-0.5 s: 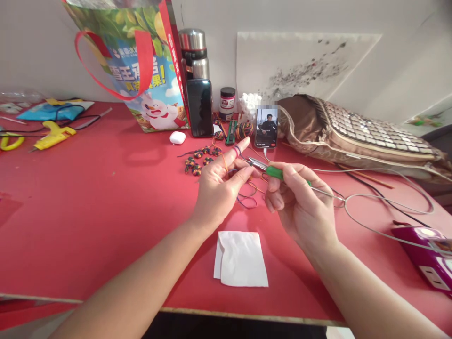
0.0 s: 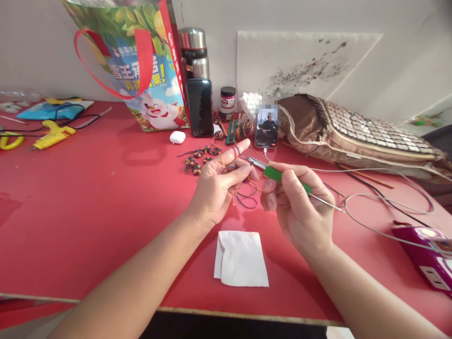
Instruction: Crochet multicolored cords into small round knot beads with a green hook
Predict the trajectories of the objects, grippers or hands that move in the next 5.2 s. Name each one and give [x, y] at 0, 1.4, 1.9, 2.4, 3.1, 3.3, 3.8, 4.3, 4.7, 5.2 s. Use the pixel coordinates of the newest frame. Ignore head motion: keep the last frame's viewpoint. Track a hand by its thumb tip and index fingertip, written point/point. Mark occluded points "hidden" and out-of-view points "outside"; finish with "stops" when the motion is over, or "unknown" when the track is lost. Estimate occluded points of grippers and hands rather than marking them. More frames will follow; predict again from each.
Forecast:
green-handled crochet hook: [284, 179] [297, 182] [285, 175] [292, 188] [298, 178] [290, 177] [302, 190] [305, 186] [314, 181] [310, 183]
multicolored cord with a partly crocheted knot bead: [246, 168] [246, 174] [254, 173] [257, 186] [263, 182] [261, 180] [265, 185] [264, 181] [270, 174] [266, 170]
left hand: [256, 163]/[254, 143] [245, 177]/[273, 147] [266, 178]/[270, 153] [284, 198]/[282, 161] [282, 196]/[274, 154] [282, 194]/[271, 157] [287, 198]/[277, 160] [281, 180]/[274, 173] [281, 183]/[279, 154] [270, 180]/[277, 158]
right hand: [284, 171]/[274, 169] [297, 171]/[288, 175] [289, 167]/[281, 169] [273, 184]/[277, 184] [301, 162]/[291, 172] [294, 162]/[282, 169] [268, 180]/[264, 176] [263, 185]/[272, 179] [273, 176]/[282, 173] [267, 174]/[277, 174]

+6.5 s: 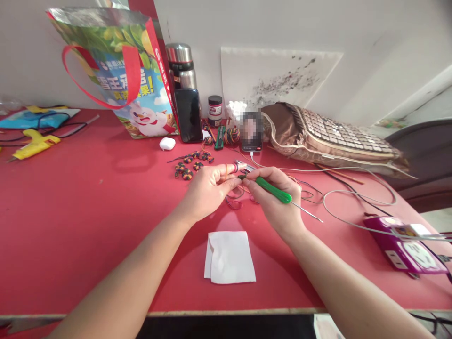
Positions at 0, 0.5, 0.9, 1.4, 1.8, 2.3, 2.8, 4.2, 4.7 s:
green-handled crochet hook: [273, 190] [269, 194] [272, 192] [279, 190] [278, 188] [272, 180] [277, 188] [267, 174] [264, 180]
left hand: [244, 180]/[249, 167] [241, 178]/[251, 172] [238, 173]/[247, 163] [241, 172]/[242, 153] [249, 175]/[244, 150] [262, 192]/[256, 166] [260, 192]/[254, 156] [251, 182]/[240, 150] [254, 178]/[255, 173]
right hand: [245, 180]/[249, 181] [244, 183]/[245, 184] [248, 182]/[246, 180] [258, 172]/[257, 173] [254, 174]/[259, 174] [259, 173]/[255, 174] [261, 175]/[256, 182] [265, 161]/[255, 165] [256, 172]/[248, 170]

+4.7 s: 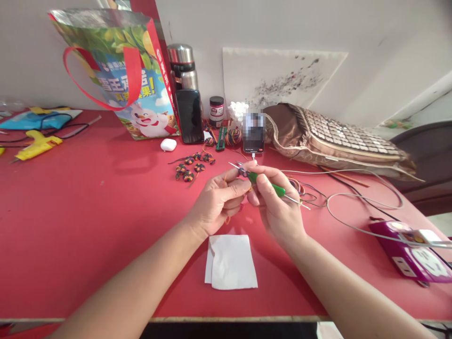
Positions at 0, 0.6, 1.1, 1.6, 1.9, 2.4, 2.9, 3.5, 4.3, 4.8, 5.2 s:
green-handled crochet hook: [267, 184] [239, 164] [235, 162] [244, 180] [258, 193] [264, 178] [264, 177] [271, 183] [266, 189] [248, 177] [251, 187]
multicolored cord with a partly crocheted knot bead: [242, 175] [218, 165] [212, 160] [222, 166] [236, 174] [239, 179] [242, 180] [247, 186] [241, 178] [225, 168] [229, 171]
left hand: [257, 181]/[258, 176] [230, 152]/[230, 156] [224, 149]/[228, 153] [240, 161]/[240, 168] [252, 174]/[244, 183] [246, 181]/[249, 162] [252, 180]/[247, 162] [258, 188]/[252, 153] [254, 169]/[251, 178] [237, 156]/[237, 159] [245, 162]/[243, 168]
right hand: [258, 175]/[250, 173] [221, 203]/[222, 197] [221, 203]/[226, 216] [225, 211]/[228, 187] [245, 194]/[244, 175] [266, 172]/[258, 168] [264, 172]/[259, 167] [262, 175]/[257, 169] [244, 187]/[241, 165] [228, 205]/[229, 203] [225, 209]/[234, 192]

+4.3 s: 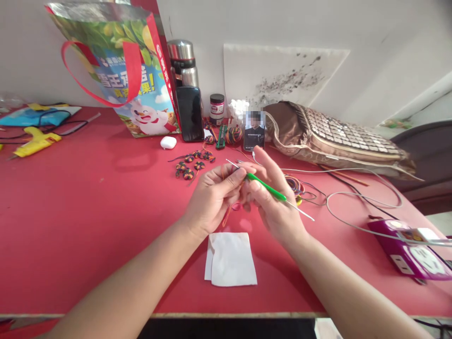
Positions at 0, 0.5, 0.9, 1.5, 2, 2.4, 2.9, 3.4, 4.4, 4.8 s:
green-handled crochet hook: [266, 186] [248, 175] [252, 184] [278, 177] [269, 177] [271, 176] [273, 191] [280, 188] [276, 187] [276, 188]
multicolored cord with a partly crocheted knot bead: [242, 175] [225, 165] [229, 168] [245, 174] [247, 180] [250, 182] [254, 199] [254, 190] [249, 187] [246, 185]
left hand: [254, 166]/[252, 175] [237, 153]/[237, 156] [245, 159]/[243, 166] [256, 175]/[254, 165] [255, 179]/[248, 140] [260, 182]/[254, 149] [264, 206]/[264, 160] [265, 193]/[271, 164] [254, 192]/[235, 177] [266, 189]/[235, 183]
right hand: [244, 184]/[242, 162] [228, 202]/[228, 201] [225, 206]/[234, 190] [273, 169]/[265, 170] [269, 169]/[262, 171] [271, 168]/[263, 171] [273, 180]/[270, 189] [270, 180]/[266, 185] [266, 181]/[261, 183] [249, 186]/[247, 176]

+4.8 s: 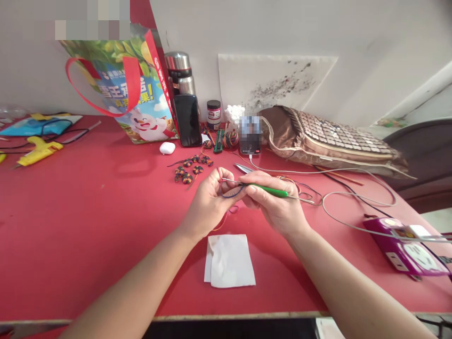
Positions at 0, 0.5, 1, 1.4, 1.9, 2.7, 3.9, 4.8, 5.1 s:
green-handled crochet hook: [270, 190] [308, 173] [283, 182] [288, 179] [277, 185] [272, 188] [268, 196] [264, 198] [263, 198]
multicolored cord with a partly crocheted knot bead: [242, 188] [281, 167] [257, 182] [261, 175] [250, 178] [244, 185] [239, 187] [240, 184] [239, 183]
left hand: [260, 192]/[232, 186] [204, 148]/[208, 177] [261, 193]/[260, 199] [242, 176]/[253, 184] [223, 172]/[233, 167] [256, 188]/[248, 193] [254, 185]/[250, 174] [247, 185]/[239, 166] [249, 185]/[239, 166]
right hand: [245, 189]/[242, 180] [282, 162]/[281, 157] [257, 178]/[255, 173] [261, 172]/[262, 166] [250, 178]/[249, 173] [247, 181]/[246, 175] [240, 188]/[238, 180] [246, 188]/[236, 176] [246, 190]/[238, 175]

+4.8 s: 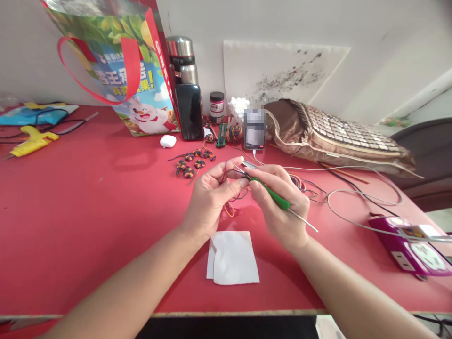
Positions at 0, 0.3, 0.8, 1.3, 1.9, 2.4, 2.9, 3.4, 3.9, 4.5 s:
green-handled crochet hook: [271, 193] [270, 194] [269, 195] [253, 180] [255, 183] [271, 197] [266, 181] [270, 182] [277, 180] [284, 206]
multicolored cord with a partly crocheted knot bead: [246, 179] [245, 177] [241, 176] [227, 173] [228, 172] [239, 178] [241, 179] [243, 180] [248, 189] [251, 197]
left hand: [254, 179]/[245, 160] [257, 179]/[245, 159] [254, 175]/[243, 164] [241, 163]/[229, 160] [245, 166]/[232, 161] [257, 185]/[248, 170] [254, 186]/[250, 168] [252, 184]/[249, 166] [255, 188]/[259, 171] [259, 193]/[262, 173]
right hand: [252, 183]/[242, 170] [253, 184]/[244, 169] [248, 185]/[242, 174] [218, 204]/[223, 199] [216, 215]/[224, 220] [251, 190]/[247, 181] [265, 168]/[256, 175] [267, 167]/[258, 178] [275, 158]/[261, 177] [255, 195]/[244, 186]

